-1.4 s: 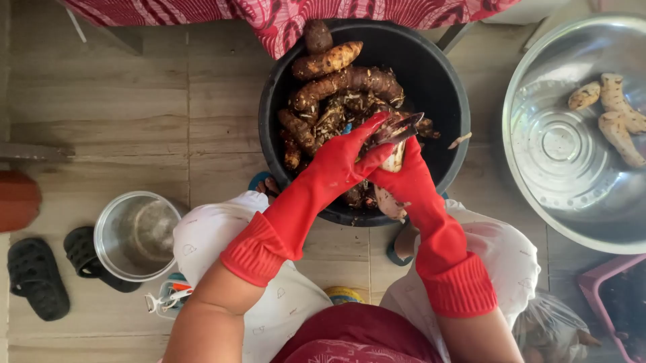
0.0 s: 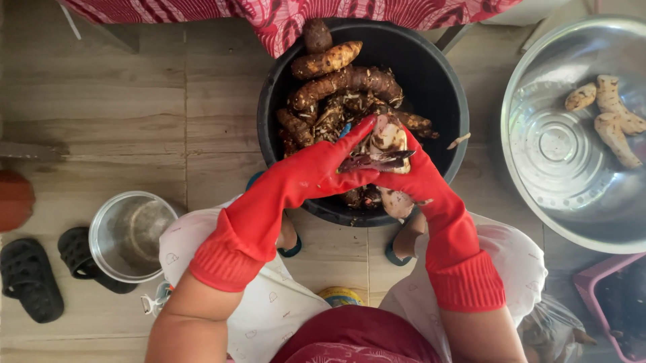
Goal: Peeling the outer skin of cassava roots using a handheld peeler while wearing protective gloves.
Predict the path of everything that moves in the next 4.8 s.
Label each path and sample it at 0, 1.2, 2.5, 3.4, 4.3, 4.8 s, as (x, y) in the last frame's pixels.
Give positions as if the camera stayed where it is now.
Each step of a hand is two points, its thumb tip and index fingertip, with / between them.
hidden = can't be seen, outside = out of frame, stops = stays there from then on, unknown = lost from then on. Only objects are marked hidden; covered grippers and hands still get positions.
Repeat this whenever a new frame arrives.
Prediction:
long pale peeled cassava root: (392, 166) (401, 161) (409, 187) (414, 197) (430, 207) (438, 219)
yellow-handled metal peeler: (361, 163) (362, 161) (355, 183) (353, 182) (364, 173) (374, 181)
left hand: (371, 179)/(371, 120) (370, 179)/(378, 128) (361, 198)/(381, 149) (362, 202)/(385, 146) (375, 194)/(402, 145) (376, 200)/(403, 169)
right hand: (361, 182)/(378, 121) (361, 177)/(384, 122) (396, 214)/(370, 161) (420, 198)/(377, 167) (445, 198)/(390, 181) (453, 203)/(404, 207)

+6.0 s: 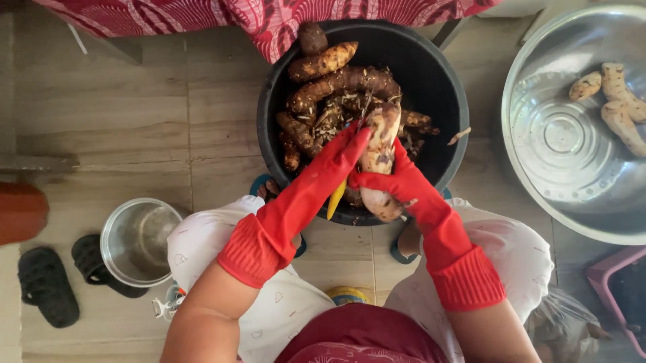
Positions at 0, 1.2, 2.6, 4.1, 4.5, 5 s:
long pale peeled cassava root: (378, 161) (385, 160) (382, 175) (384, 173) (387, 167) (376, 171)
yellow-handled metal peeler: (351, 156) (357, 164) (363, 156) (368, 148) (367, 159) (357, 139)
left hand: (363, 132)/(361, 116) (366, 170)/(364, 142) (384, 147)/(369, 132) (379, 156)/(373, 122) (376, 171)/(366, 118) (376, 136)/(360, 125)
right hand: (337, 183)/(368, 127) (357, 191)/(387, 166) (349, 199)/(376, 162) (354, 204)/(375, 159) (367, 201)/(382, 157) (364, 207)/(385, 162)

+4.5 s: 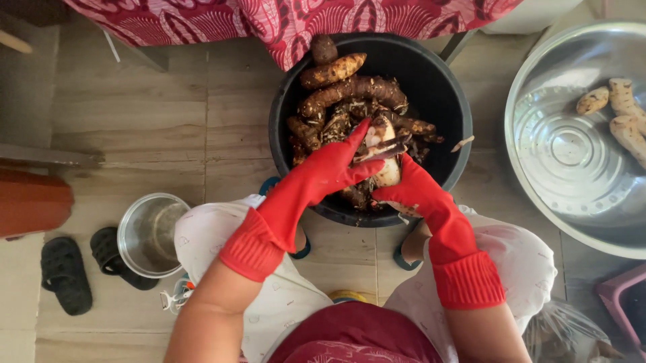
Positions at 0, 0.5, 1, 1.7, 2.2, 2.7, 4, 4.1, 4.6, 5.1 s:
long pale peeled cassava root: (387, 166) (376, 170) (377, 172) (375, 168) (374, 164) (372, 164) (371, 157) (370, 150) (347, 175) (384, 159)
yellow-handled metal peeler: (365, 155) (359, 139) (359, 152) (340, 160) (344, 162) (350, 150) (343, 158) (346, 166) (328, 168) (365, 129)
left hand: (374, 166)/(367, 118) (375, 135)/(362, 126) (373, 158)/(362, 132) (359, 149)/(358, 137) (352, 136)/(354, 134) (361, 141)/(354, 135) (347, 140)/(340, 132) (368, 147)/(354, 134) (339, 137)/(349, 151) (384, 134)/(372, 101)
right hand: (366, 197)/(383, 158) (364, 204)/(385, 163) (364, 202)/(386, 163) (363, 199)/(385, 159) (370, 185)/(383, 170) (384, 182)/(392, 174) (364, 188)/(381, 162) (353, 185)/(376, 160) (369, 144)/(375, 137) (390, 127)/(355, 140)

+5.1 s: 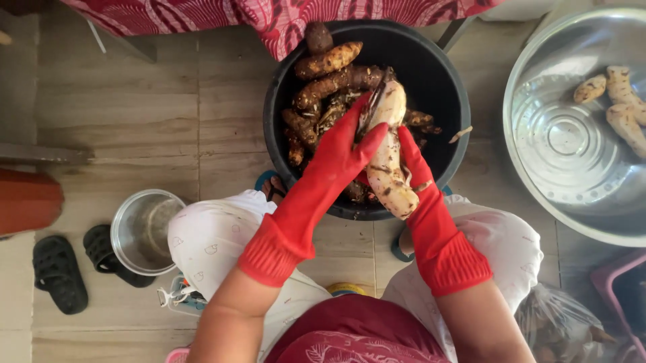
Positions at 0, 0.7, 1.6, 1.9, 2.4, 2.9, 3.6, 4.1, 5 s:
long pale peeled cassava root: (386, 151) (388, 155) (391, 153) (405, 138) (400, 141) (403, 143) (406, 146) (415, 133) (401, 140)
yellow-handled metal peeler: (365, 121) (359, 149) (354, 133) (367, 182) (374, 170) (362, 173) (364, 173) (377, 194) (362, 132)
left hand: (385, 126)/(372, 91) (370, 159)/(363, 137) (364, 141)/(362, 110) (379, 195)/(387, 162) (386, 185)/(379, 159) (374, 186)/(388, 155) (377, 183)/(392, 153) (387, 208)/(397, 171) (367, 141)/(363, 117)
right hand: (392, 118)/(355, 132) (400, 128)/(399, 107) (412, 128)/(373, 144) (428, 116)/(384, 127) (422, 126)/(382, 133) (445, 124)/(395, 124) (435, 125)/(387, 128) (450, 124)/(405, 114) (430, 120)/(396, 118)

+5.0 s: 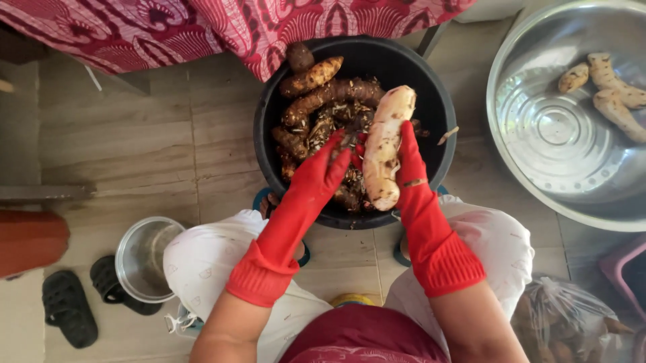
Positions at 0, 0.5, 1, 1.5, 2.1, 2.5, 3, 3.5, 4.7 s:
long pale peeled cassava root: (385, 147) (370, 160) (371, 172) (369, 172) (372, 160) (379, 168) (378, 165) (383, 163) (379, 170)
yellow-handled metal peeler: (343, 144) (349, 137) (347, 138) (331, 145) (339, 151) (356, 184) (362, 195) (360, 202) (351, 177)
left hand: (348, 152)/(343, 129) (363, 144)/(345, 99) (360, 144)/(348, 111) (337, 121)/(346, 134) (351, 156)/(344, 138) (370, 198)/(365, 174) (372, 208)/(370, 174) (374, 218)/(377, 178) (365, 186)/(364, 165)
right hand: (410, 126)/(378, 127) (362, 140)/(376, 117) (352, 157)/(374, 127) (342, 163)/(363, 123) (378, 133)/(358, 135) (392, 130)/(361, 142) (383, 127)/(385, 114) (390, 124)/(357, 134) (392, 131)/(347, 138)

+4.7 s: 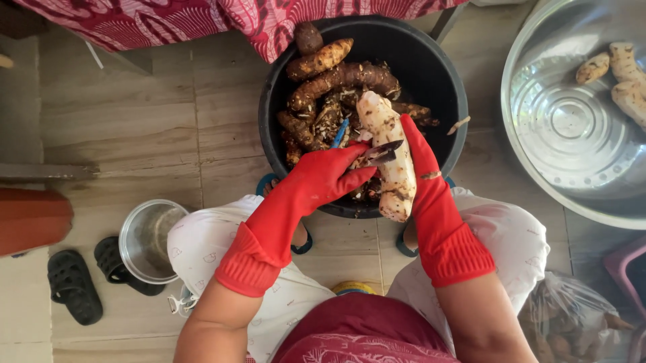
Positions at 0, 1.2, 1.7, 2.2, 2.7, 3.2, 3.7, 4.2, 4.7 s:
long pale peeled cassava root: (393, 155) (383, 148) (391, 147) (385, 147) (396, 143) (407, 147) (420, 144) (390, 135) (382, 137)
yellow-handled metal peeler: (361, 161) (366, 201) (362, 198) (356, 204) (357, 181) (370, 206) (374, 204) (320, 164) (356, 147)
left hand: (376, 172)/(375, 149) (378, 216)/(375, 199) (372, 212)/(391, 184) (364, 214)/(380, 190) (361, 186)/(375, 179) (385, 223)/(395, 188) (383, 216)/(397, 183) (338, 146)/(316, 125) (366, 154)/(365, 130)
right hand: (409, 113)/(361, 121) (401, 111)/(363, 133) (410, 110)/(367, 130) (403, 111)/(361, 137) (416, 99)/(362, 125) (436, 118)/(386, 112) (458, 120)/(417, 108) (412, 114)/(391, 112) (371, 149)/(386, 112)

